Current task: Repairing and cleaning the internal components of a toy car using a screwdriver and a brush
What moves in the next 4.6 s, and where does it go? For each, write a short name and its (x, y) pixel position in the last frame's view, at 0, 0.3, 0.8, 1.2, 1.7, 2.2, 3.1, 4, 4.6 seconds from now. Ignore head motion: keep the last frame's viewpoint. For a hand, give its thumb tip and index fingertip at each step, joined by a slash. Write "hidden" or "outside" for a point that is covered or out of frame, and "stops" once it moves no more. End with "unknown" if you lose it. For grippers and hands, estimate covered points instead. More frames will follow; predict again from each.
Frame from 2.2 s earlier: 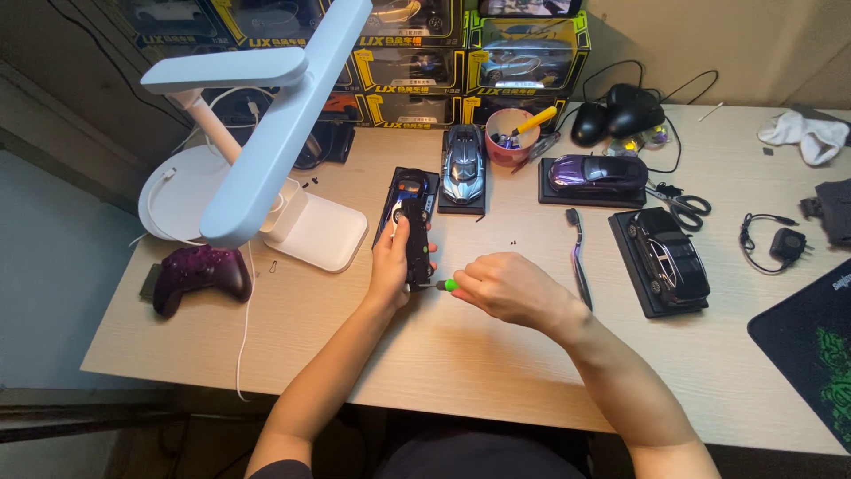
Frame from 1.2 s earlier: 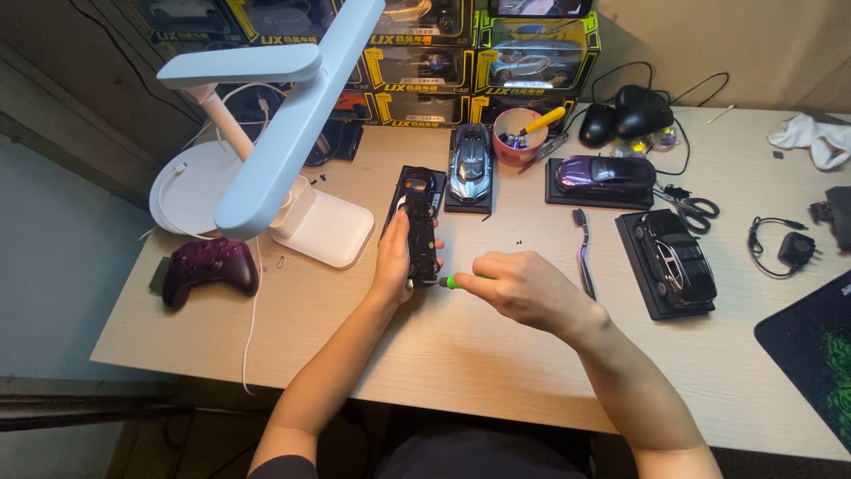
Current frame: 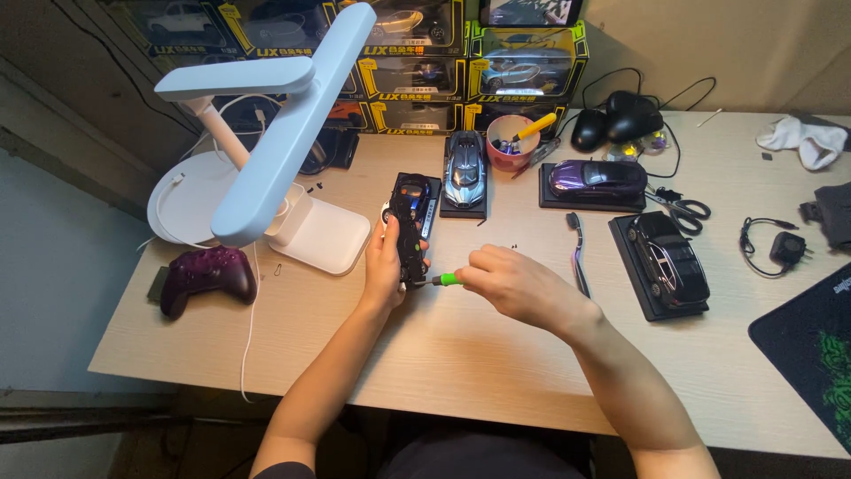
green-handled screwdriver: (452, 278) (454, 281) (453, 278) (460, 277) (464, 279) (467, 277) (590, 224) (578, 243) (584, 221)
white toy car body: (387, 221) (386, 221) (386, 222) (387, 225) (387, 230) (384, 229) (484, 244) (480, 251) (480, 269)
left hand: (393, 217)/(407, 215) (392, 217)/(408, 215) (391, 216)/(407, 213) (396, 219)/(408, 214) (399, 224)/(393, 205) (395, 225)/(382, 205) (508, 266)/(506, 228) (501, 270)/(504, 235) (489, 289)/(488, 239)
right hand: (461, 285)/(470, 283) (468, 271)/(477, 282) (469, 282)/(466, 279) (473, 280)/(465, 269) (485, 277)/(481, 280) (491, 272)/(498, 288) (619, 218)/(635, 259) (599, 237)/(625, 266) (603, 225)/(600, 219)

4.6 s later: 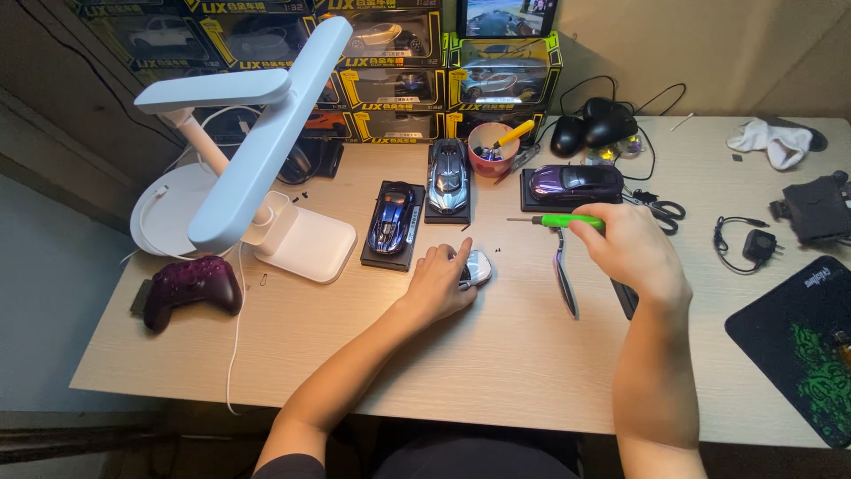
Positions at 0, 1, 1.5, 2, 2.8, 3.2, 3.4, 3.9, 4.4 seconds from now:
green-handled screwdriver: (558, 220) (517, 236) stops
left hand: (472, 291)/(469, 242) (468, 287)/(463, 248) (472, 294)/(470, 252) (471, 291)/(468, 247) (451, 294)/(451, 258) (457, 297)/(457, 255) (451, 297)/(449, 249) (449, 305)/(449, 259) (452, 306)/(444, 253)
right hand: (576, 223)/(574, 217) (523, 251)/(539, 246) (484, 292)/(465, 238) (484, 289)/(465, 233) (484, 290)/(467, 248) (461, 303)/(460, 258) (458, 302)/(460, 259) (453, 309)/(452, 265) (450, 299)/(453, 263)

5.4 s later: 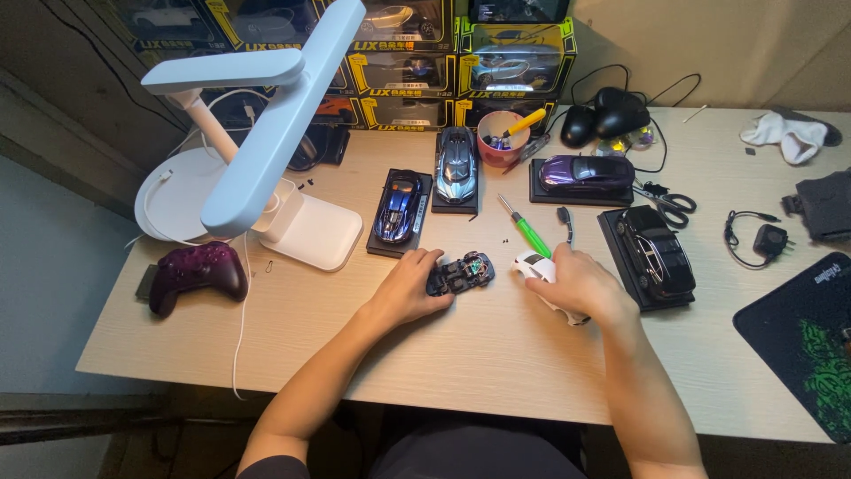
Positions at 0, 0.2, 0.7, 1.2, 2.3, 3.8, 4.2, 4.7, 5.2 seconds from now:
left hand: (449, 301)/(443, 253) (452, 316)/(442, 252) (425, 262)/(424, 248) (452, 303)/(436, 273) (440, 296)/(435, 269) (463, 303)/(446, 263) (470, 303)/(449, 261) (465, 308)/(451, 267) (460, 304)/(462, 257)
right hand: (527, 281)/(558, 270) (522, 288)/(557, 268) (516, 276)/(556, 258) (474, 301)/(473, 259) (454, 298)/(452, 257) (467, 298)/(461, 246) (473, 298)/(464, 244) (473, 300)/(465, 249) (482, 300)/(467, 253)

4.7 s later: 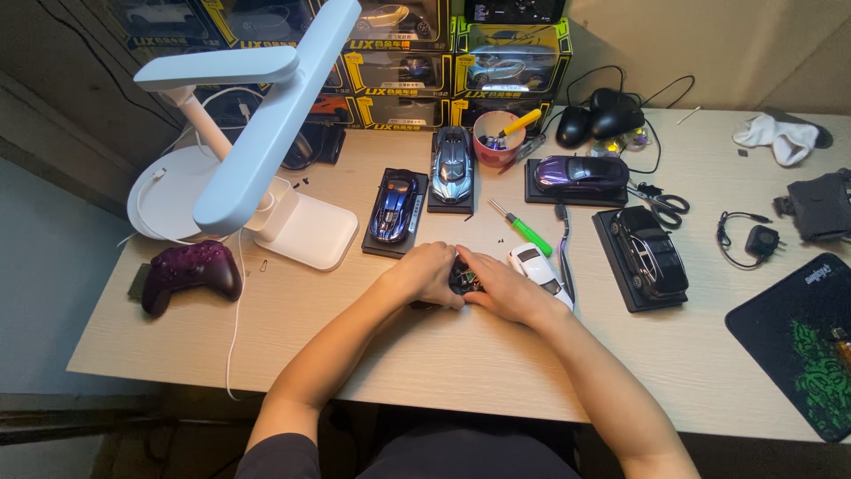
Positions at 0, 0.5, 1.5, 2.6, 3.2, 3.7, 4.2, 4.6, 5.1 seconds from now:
left hand: (460, 305)/(447, 265) (455, 302)/(458, 255) (455, 296)/(462, 254) (475, 284)/(468, 267) (463, 282)/(467, 269) (465, 284)/(469, 270) (470, 285)/(469, 265) (467, 291)/(469, 273) (457, 300)/(462, 263)
right hand: (468, 298)/(460, 247) (478, 298)/(463, 251) (477, 297)/(467, 249) (518, 44)/(539, 54) (518, 43)/(543, 57) (529, 85)/(544, 82) (496, 305)/(477, 249) (493, 300)/(477, 246) (487, 305)/(481, 245)

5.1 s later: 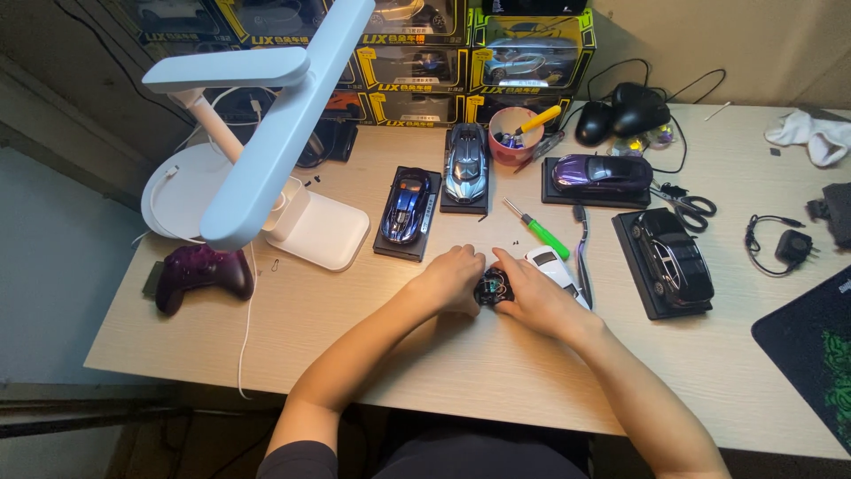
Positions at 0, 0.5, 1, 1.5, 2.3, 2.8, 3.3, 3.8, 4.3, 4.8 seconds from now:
black toy car interior insert: hidden hidden hidden (469, 289) (471, 290) (471, 289) (410, 271) (381, 294) (389, 292) (378, 294)
left hand: (469, 305)/(475, 267) (474, 310)/(475, 269) (478, 313)/(476, 271) (463, 313)/(463, 275) (463, 318)/(461, 276) (465, 313)/(471, 273) (421, 296)/(409, 260) (388, 314)/(381, 273) (393, 307)/(394, 278) (464, 318)/(472, 268)

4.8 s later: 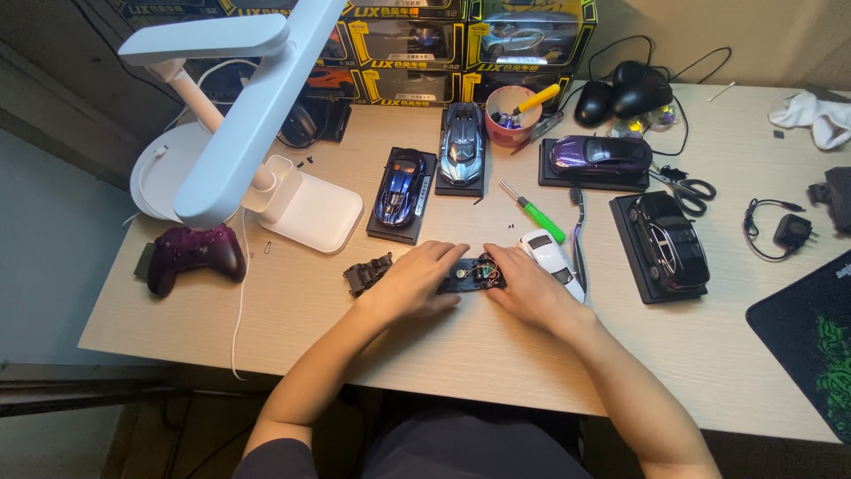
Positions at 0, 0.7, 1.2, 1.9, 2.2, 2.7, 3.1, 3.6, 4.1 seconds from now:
black toy car chassis with wiring: (461, 274) (448, 254) (451, 259) (453, 259) (454, 259) (454, 260) (453, 247) (451, 257) (451, 259)
left hand: (456, 300)/(465, 249) (457, 272)/(437, 244) (459, 277)/(438, 256) (457, 278)/(442, 254) (457, 280)/(446, 249) (458, 280)/(446, 246) (453, 265)/(447, 226) (457, 274)/(441, 240) (462, 275)/(439, 248)
right hand: (491, 295)/(485, 245) (501, 260)/(503, 221) (498, 262)/(500, 231) (495, 267)/(493, 240) (496, 268)/(493, 239) (496, 269)/(493, 240) (502, 262)/(501, 231) (609, 208)/(606, 191) (575, 234)/(589, 233)

